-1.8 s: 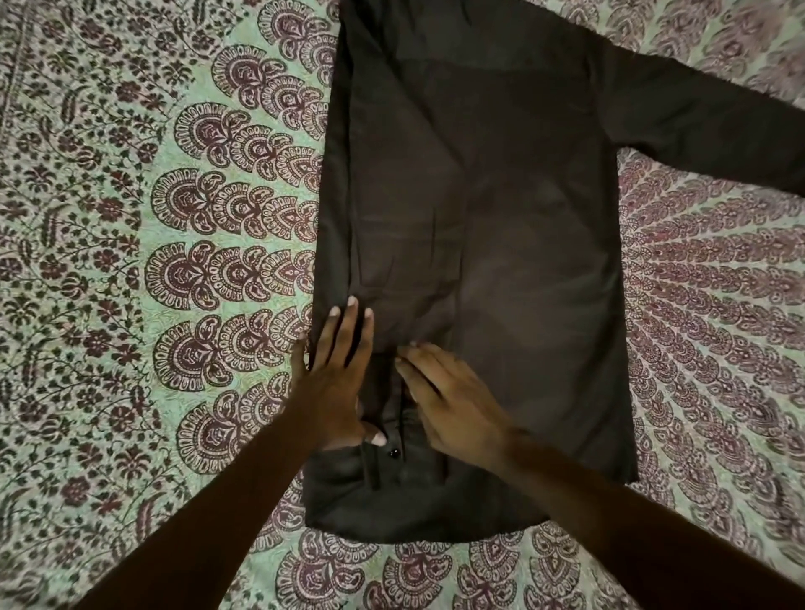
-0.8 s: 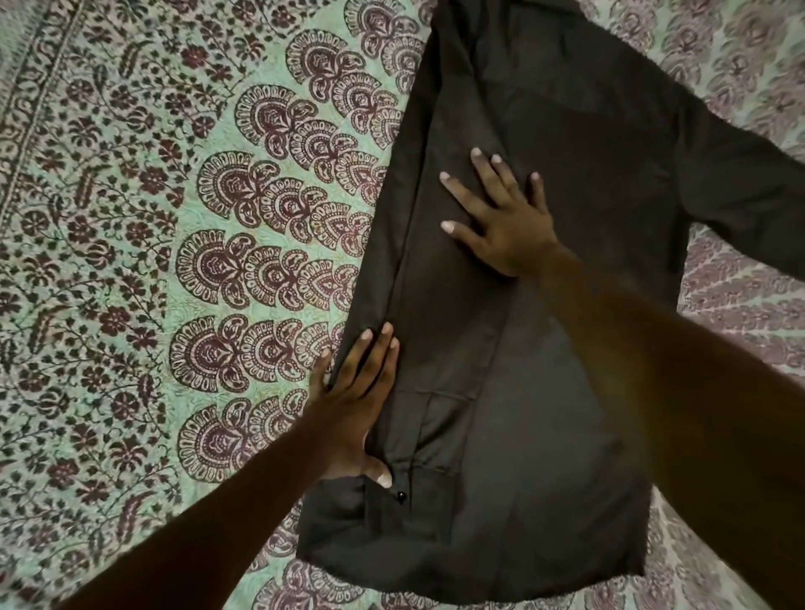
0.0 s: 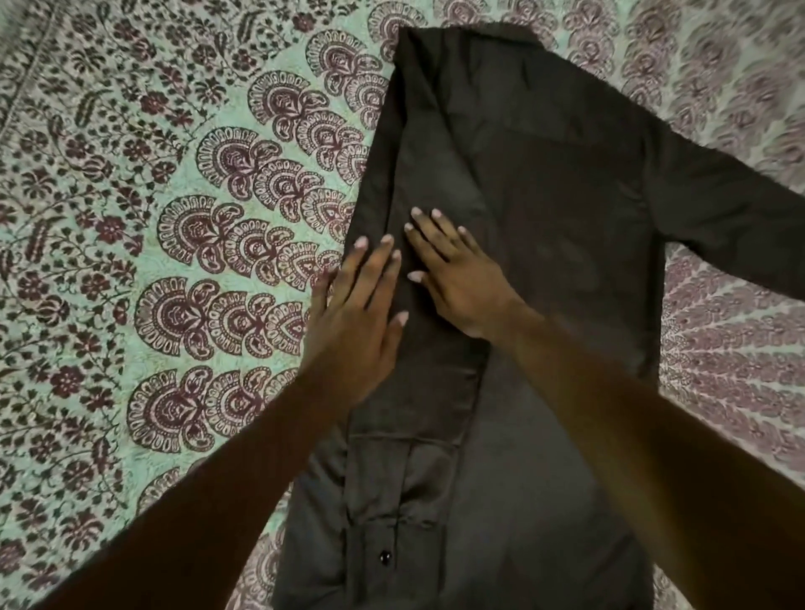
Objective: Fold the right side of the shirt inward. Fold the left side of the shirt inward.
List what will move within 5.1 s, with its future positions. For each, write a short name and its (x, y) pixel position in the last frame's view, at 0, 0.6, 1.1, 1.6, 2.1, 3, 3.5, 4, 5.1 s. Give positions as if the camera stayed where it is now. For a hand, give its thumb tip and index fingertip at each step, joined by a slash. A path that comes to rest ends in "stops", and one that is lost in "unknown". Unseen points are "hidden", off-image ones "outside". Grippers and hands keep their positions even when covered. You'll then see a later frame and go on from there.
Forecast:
dark brown long-sleeved shirt: (503, 321) (503, 321) (503, 321) (503, 321) (503, 321) (503, 321) (503, 321) (550, 265) (481, 327)
left hand: (402, 312)/(392, 251) (388, 303)/(384, 248) (387, 306)/(384, 247) (386, 304)/(384, 245) (385, 296)/(384, 241) (398, 445)/(418, 330) (713, 365)/(732, 294) (738, 359)/(768, 279) (516, 186)/(536, 158)
right hand: (411, 271)/(411, 223) (400, 211)/(400, 160) (402, 81)/(430, 35) (396, 134)/(414, 81) (456, 258)/(481, 207) (443, 532)/(454, 457) (798, 409)/(799, 372) outside (730, 216)/(756, 216)

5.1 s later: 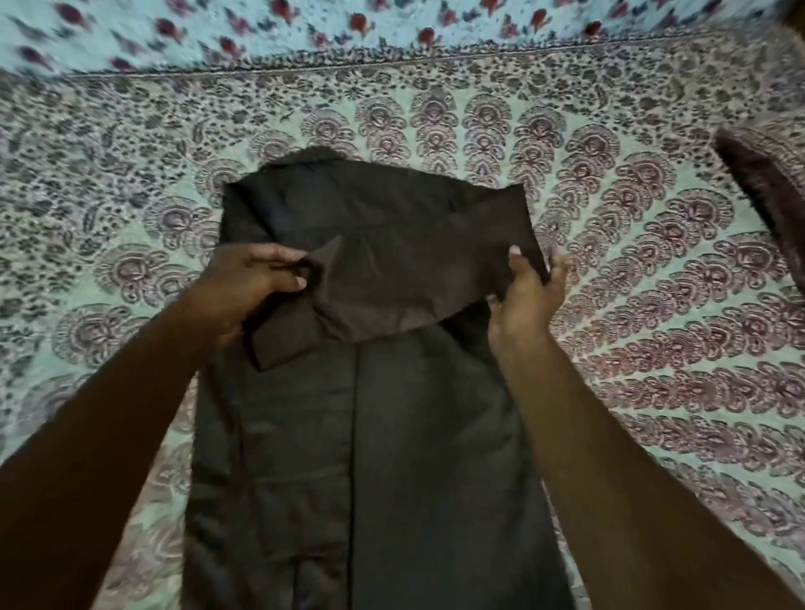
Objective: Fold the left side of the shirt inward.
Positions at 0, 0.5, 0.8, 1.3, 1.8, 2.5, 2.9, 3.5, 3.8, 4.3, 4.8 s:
dark brown long-sleeved shirt: (371, 402) (376, 391) (366, 388) (372, 388) (361, 388) (353, 388) (339, 394) (328, 407) (324, 410) (330, 400) (330, 400)
left hand: (302, 291)/(309, 264) (120, 277)/(103, 245) (208, 302)/(199, 264) (131, 277)/(116, 263) (185, 295)/(189, 259) (224, 293)/(214, 262) (428, 502)/(422, 488) outside outside outside/(423, 567) outside/(421, 558)
right hand: (507, 251)/(535, 241) (382, 280)/(387, 269) (368, 281)/(375, 271) (379, 272)/(381, 263) (323, 277)/(338, 271) (372, 305)/(391, 282) (459, 435)/(450, 409) (477, 609)/(456, 545) outside/(458, 547) (431, 450)/(427, 380) (455, 511)/(434, 440)

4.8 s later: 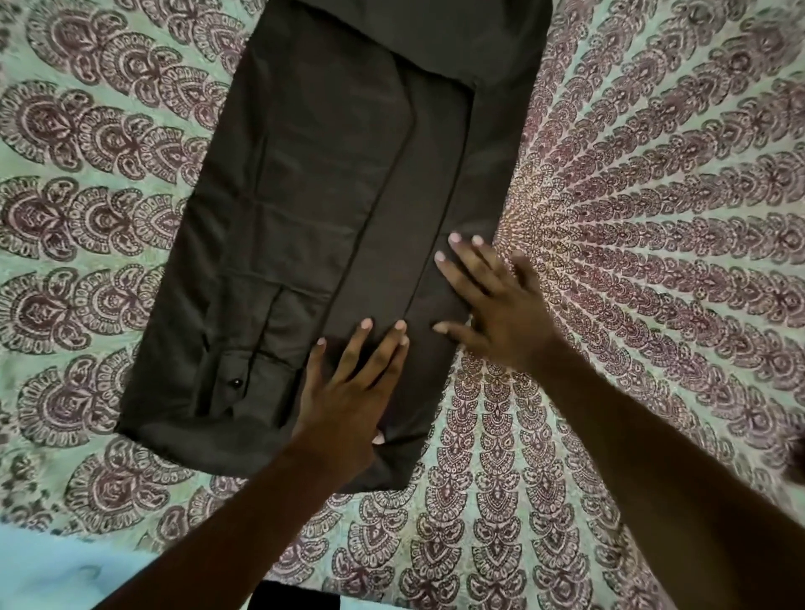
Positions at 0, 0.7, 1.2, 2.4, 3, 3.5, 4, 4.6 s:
dark brown long-sleeved shirt: (358, 182) (358, 182) (358, 182) (362, 164) (365, 158) (361, 171) (359, 175) (357, 181)
left hand: (369, 450)/(393, 339) (462, 256)/(459, 194) (454, 257)/(456, 192) stops
right hand: (440, 318)/(449, 254) (490, 174)/(488, 127) (498, 91)/(511, 42) outside (510, 15)/outside outside outside (487, 46)/outside

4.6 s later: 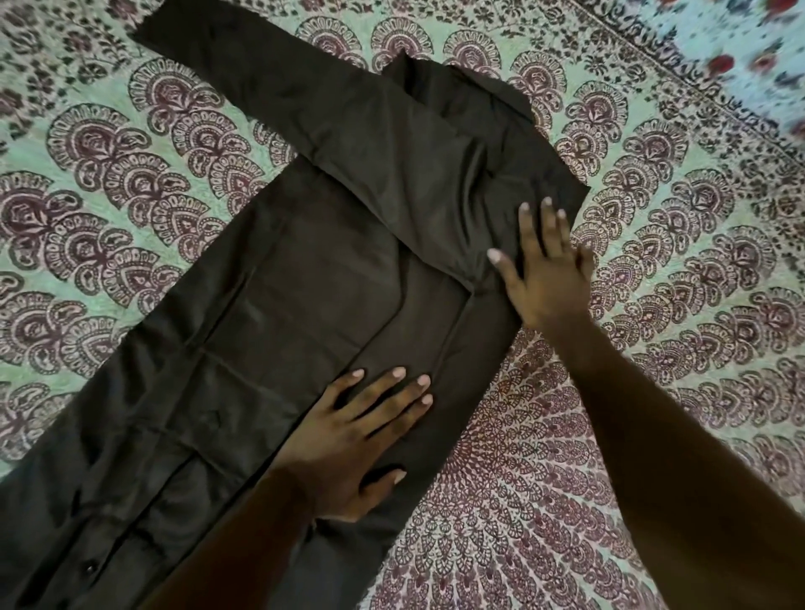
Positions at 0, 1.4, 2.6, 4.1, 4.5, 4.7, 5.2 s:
dark brown long-sleeved shirt: (333, 333) (333, 333) (333, 333) (373, 344) (368, 339) (360, 332) (331, 349)
left hand: (398, 469)/(421, 392) (331, 558)/(369, 476) outside/(313, 567) (195, 43)/outside (256, 79)/(243, 58) (328, 224)/(326, 183) (292, 561)/(347, 491)
right hand: (496, 253)/(528, 210) (365, 550)/(407, 490) outside (381, 222)/(410, 218) (380, 208)/(411, 198) (416, 229)/(429, 235) (419, 416)/(434, 431)

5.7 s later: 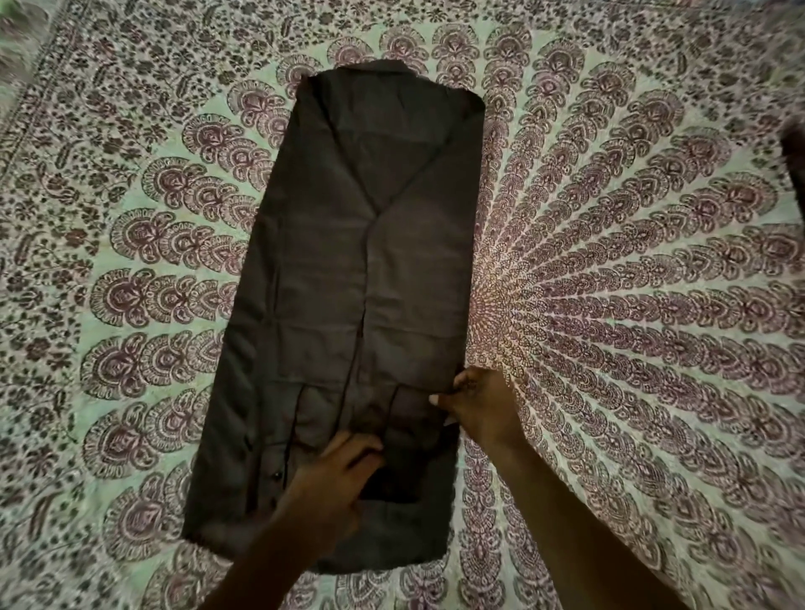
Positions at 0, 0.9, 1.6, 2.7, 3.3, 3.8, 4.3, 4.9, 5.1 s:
dark brown long-sleeved shirt: (358, 296) (358, 293) (360, 287) (361, 284) (357, 278) stops
left hand: (355, 508)/(384, 469) (377, 490)/(370, 474) (393, 273)/(392, 232) (390, 280)/(390, 234) (389, 281)/(388, 235) (388, 281)/(377, 229) (387, 277)/(378, 227) (385, 269)/(378, 221) (363, 280)/(370, 248)
right hand: (432, 403)/(454, 399) (418, 422)/(443, 421) (452, 176)/(465, 178) (465, 99)/(471, 93) (453, 117)/(470, 100) (425, 168)/(439, 132) (407, 234)/(421, 198) (417, 272)/(439, 236) (403, 319)/(420, 281)

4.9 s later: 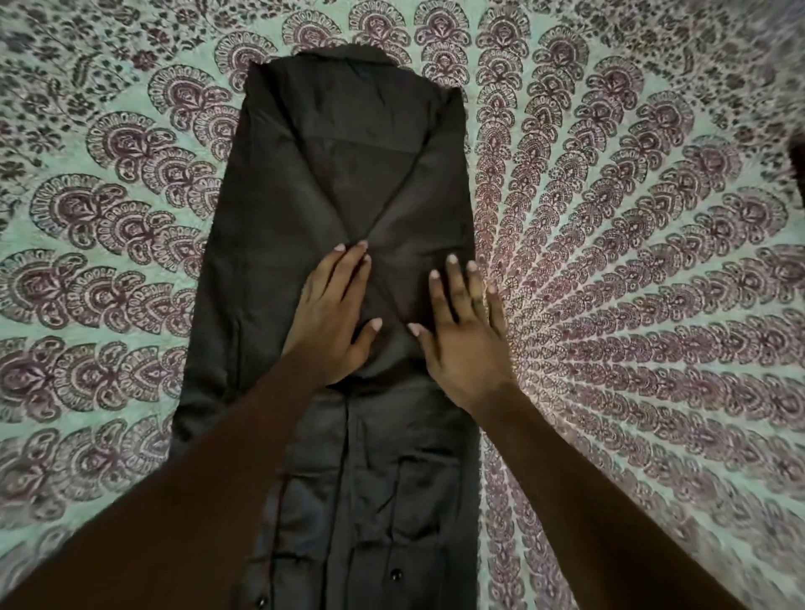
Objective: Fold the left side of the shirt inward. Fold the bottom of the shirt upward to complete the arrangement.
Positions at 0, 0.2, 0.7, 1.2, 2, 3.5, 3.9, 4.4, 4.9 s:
dark brown long-sleeved shirt: (337, 321) (337, 321) (337, 321) (337, 321) (337, 321) (348, 292) (348, 269) (339, 272) (339, 272)
left hand: (377, 319)/(364, 258) (351, 335)/(357, 293) (377, 456)/(374, 395) (354, 509)/(338, 441) outside/(224, 530) (215, 413)/(204, 431) (178, 366)/(185, 369) (283, 406)/(274, 349) (293, 405)/(283, 344)
right hand: (417, 322)/(439, 275) (403, 382)/(420, 331) (393, 498)/(415, 436) (410, 528)/(430, 467) outside/(464, 550) (448, 404)/(452, 405) (467, 361)/(464, 366) (409, 362)/(432, 334) (395, 387)/(429, 331)

